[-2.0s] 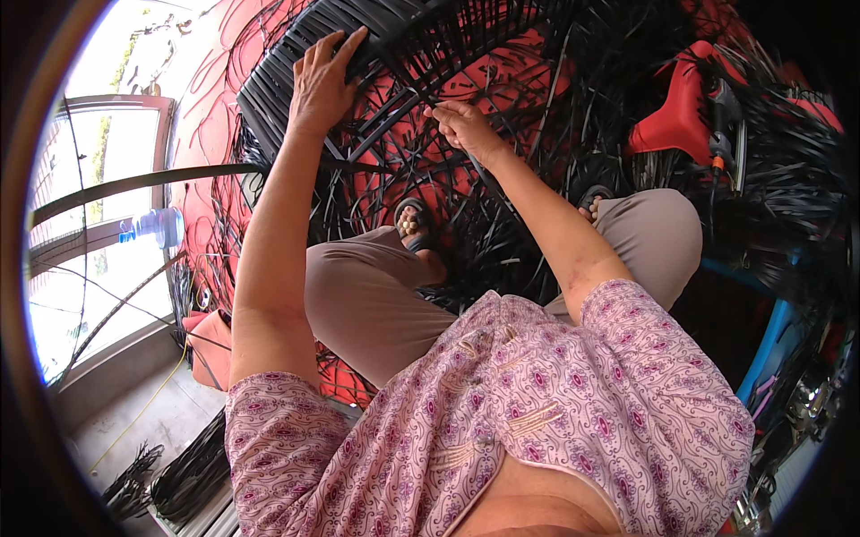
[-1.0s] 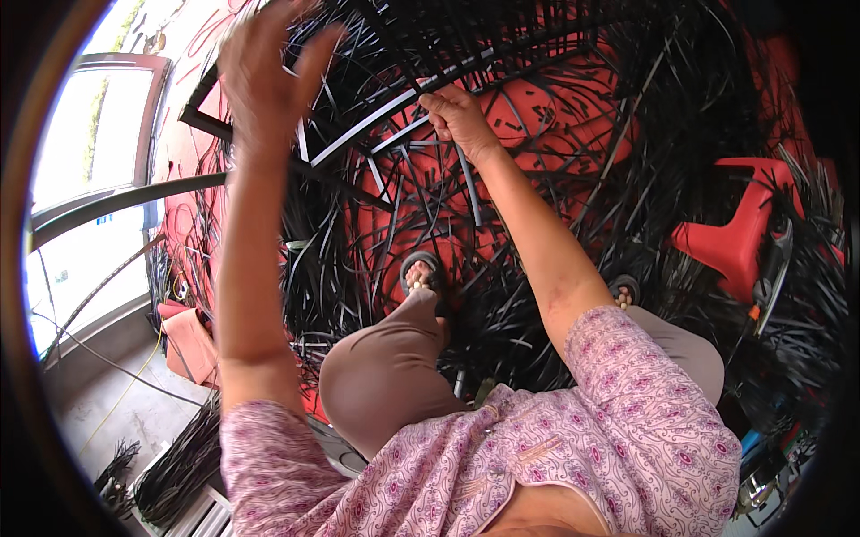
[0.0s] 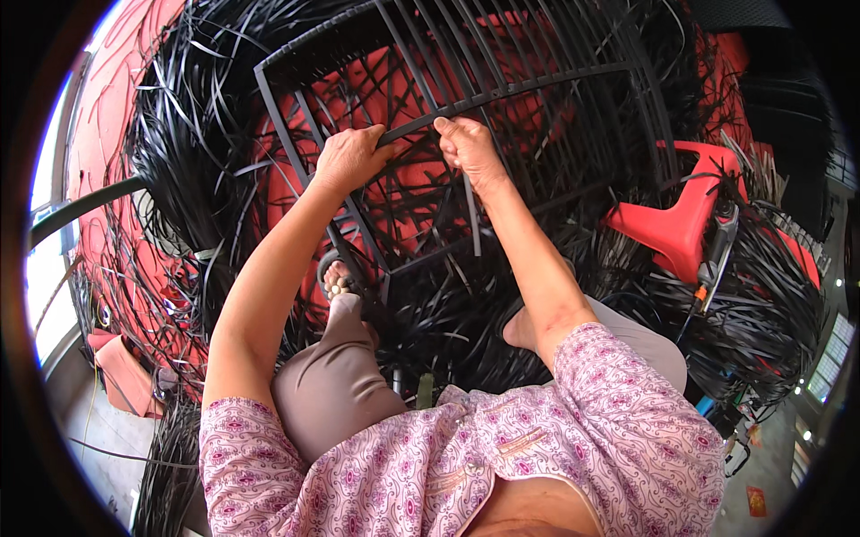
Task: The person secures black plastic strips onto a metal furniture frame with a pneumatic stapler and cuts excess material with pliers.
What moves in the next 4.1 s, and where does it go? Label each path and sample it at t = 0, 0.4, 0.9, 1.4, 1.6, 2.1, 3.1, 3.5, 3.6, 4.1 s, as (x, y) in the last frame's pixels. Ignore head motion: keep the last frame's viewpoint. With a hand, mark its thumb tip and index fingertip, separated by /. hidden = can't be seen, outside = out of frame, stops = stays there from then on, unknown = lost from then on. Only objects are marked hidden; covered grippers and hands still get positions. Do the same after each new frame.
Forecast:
black plastic strip: (453, 141) (449, 136) (446, 132) (447, 135) (447, 135) (448, 135) (443, 120) (440, 111) (438, 110) (451, 140)
left hand: (398, 146)/(377, 145) (395, 107)/(395, 137) (419, 114)/(420, 127) (416, 108)/(417, 120) (414, 107)/(415, 120) (414, 107)/(415, 119) (434, 118)/(427, 141) (436, 113)/(436, 123) (439, 107)/(438, 116) (434, 127)/(436, 115)
right hand: (437, 117)/(442, 132) (442, 124)/(434, 126) (447, 140)/(436, 130) (452, 147)/(441, 132) (453, 147)/(442, 130) (456, 148)/(444, 130) (437, 114)/(432, 119) (431, 104)/(426, 100) (433, 103)/(429, 96) (456, 126)/(448, 147)

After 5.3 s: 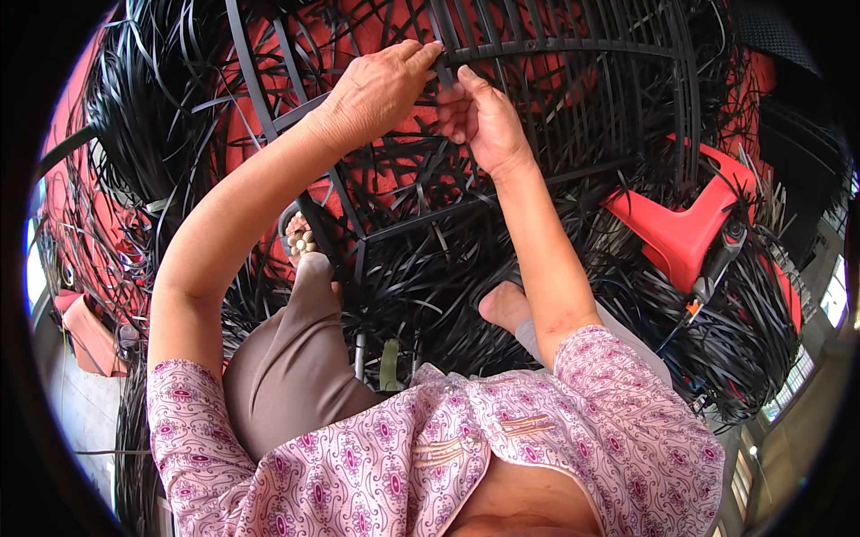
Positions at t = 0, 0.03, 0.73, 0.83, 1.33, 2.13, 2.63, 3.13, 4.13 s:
black plastic strip: (445, 72) (445, 72) (445, 61) (448, 59) (432, 59) (435, 68) (432, 62) (421, 78) (422, 63)
left hand: (424, 75)/(440, 44) (423, 78)/(441, 43) (441, 48)/(431, 80) (442, 49)/(430, 79) (426, 53)/(414, 60) (425, 76)/(423, 57) (429, 75)/(424, 58) (416, 95)/(419, 90) (413, 69)/(406, 60)
right hand: (463, 69)/(442, 95) (464, 70)/(440, 98) (431, 64)/(424, 61) (432, 59)/(426, 56) (440, 67)/(435, 69) (448, 70)/(438, 81) (440, 52)/(432, 75) (431, 78)/(421, 87) (718, 187)/(733, 175)

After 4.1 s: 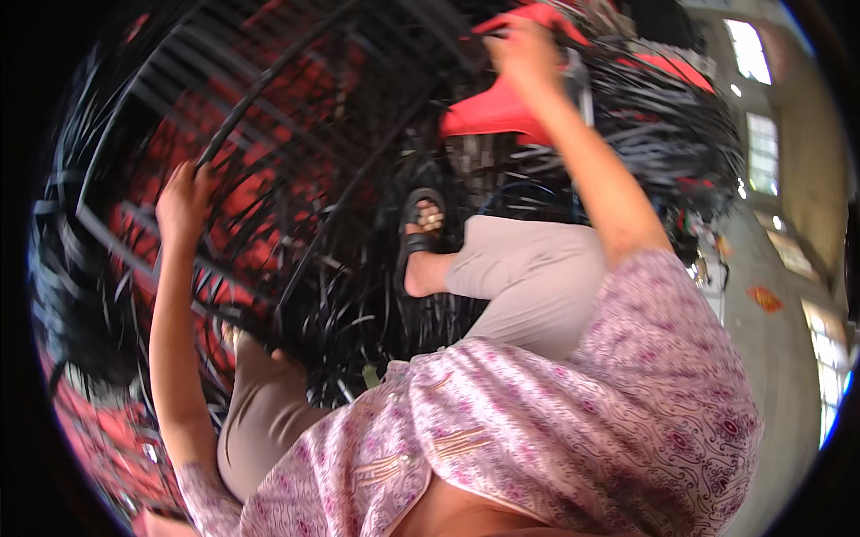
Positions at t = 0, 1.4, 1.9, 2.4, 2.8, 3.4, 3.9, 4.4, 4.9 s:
black metal furniture frame: (262, 141) (269, 156) (266, 157) (266, 152) (269, 150) (273, 149) (249, 156) (276, 122) (276, 122)
gray pneumatic stapler: (575, 78) (324, 73) (243, 164) (241, 167) (243, 166) (243, 165) (499, 28) (574, 82) (572, 79)
left hand: (204, 168)/(200, 164) (217, 163)/(204, 169) (221, 161)/(207, 167) (221, 162)/(208, 166) (221, 162)/(208, 166) (220, 163)/(208, 167) (214, 176)/(199, 157) (195, 155)/(197, 159) (133, 239)/(131, 224)
right hand: (495, 40)/(504, 19) (338, 98)/(332, 69) (259, 193)/(257, 171) (256, 198)/(253, 172) (256, 199)/(254, 174) (250, 195)/(253, 174) (501, 33)/(498, 27) (557, 85)/(580, 74) (661, 230)/(666, 225)

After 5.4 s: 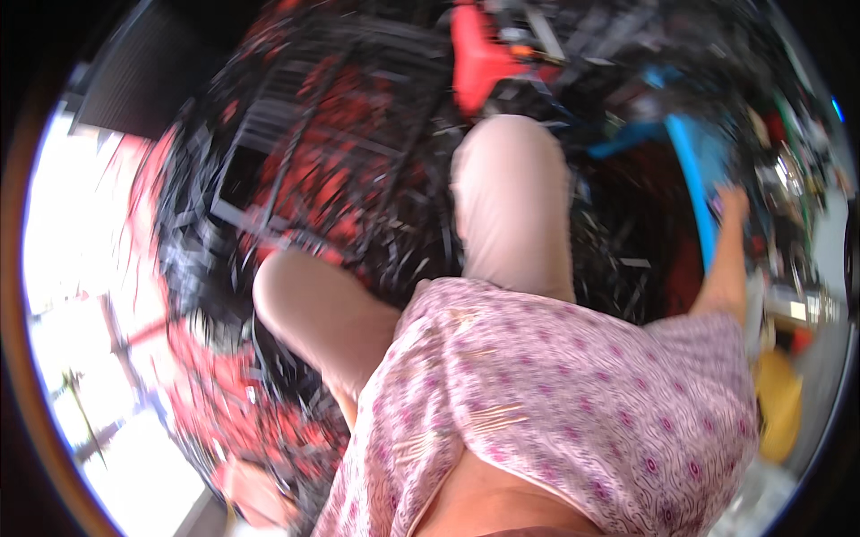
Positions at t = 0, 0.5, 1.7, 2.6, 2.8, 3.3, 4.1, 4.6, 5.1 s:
pink-handled cutting pliers: (716, 204) hidden (280, 138) (298, 153) (296, 154) (291, 106) (744, 155) (734, 171) (723, 188)
left hand: (328, 344)/(328, 338) (273, 328)/(278, 326) (237, 193)/(238, 194) (298, 198)/(281, 205) (298, 200)/(281, 205) (299, 199)/(283, 208) (273, 273)/(261, 272) (321, 328)/(320, 331) (258, 353)/(267, 352)
right hand: (719, 183)/(726, 188) (720, 116)/(717, 114) (321, 143)/(290, 112) (318, 144)/(291, 141) (315, 145)/(291, 142) (300, 117)/(293, 97) (730, 150)/(758, 165) (717, 130)/(732, 127) (655, 103)/(649, 89)

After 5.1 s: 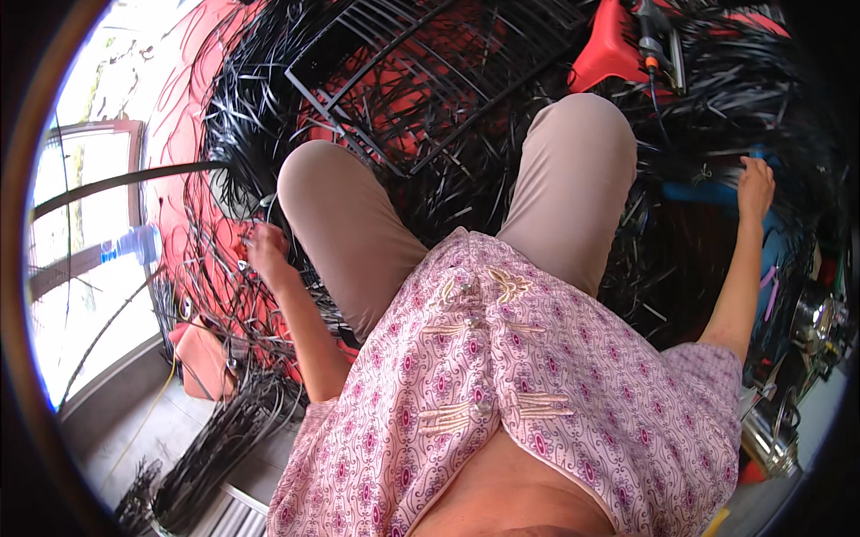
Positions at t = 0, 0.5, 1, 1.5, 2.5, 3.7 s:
black metal furniture frame: (430, 67) (429, 53) (426, 44) (442, 50) (404, 58) (390, 55)
left hand: (262, 226)/(271, 228) (372, 144)/(367, 160) (368, 121)/(370, 129) (291, 70)/(322, 75) (223, 76)/(200, 94) (322, 72)/(311, 58)
right hand: (746, 173)/(747, 158) (634, 165)/(651, 138) (611, 136)/(629, 105) (496, 34)/(496, 41) (361, 82)/(362, 62) (275, 31)/(280, 42)

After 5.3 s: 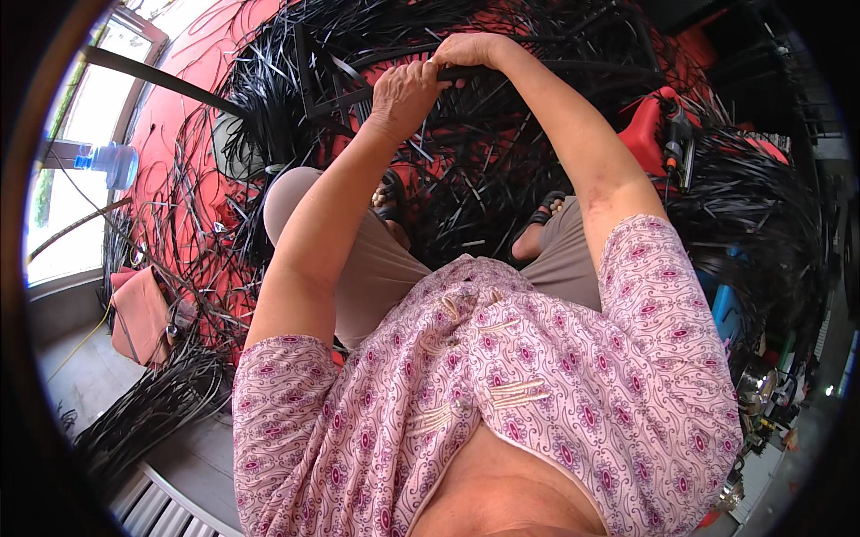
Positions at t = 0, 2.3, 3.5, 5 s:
black metal furniture frame: (470, 101) (473, 85) (484, 85) (477, 72)
black plastic strip: (441, 70) (432, 47) (436, 68) (439, 34)
left hand: (446, 85)/(430, 69) (433, 57)/(439, 35) (429, 56)/(437, 51) (433, 58)/(429, 47)
right hand: (429, 64)/(431, 75) (534, 163)/(542, 152) (437, 75)/(429, 79) (413, 14)/(422, 23)

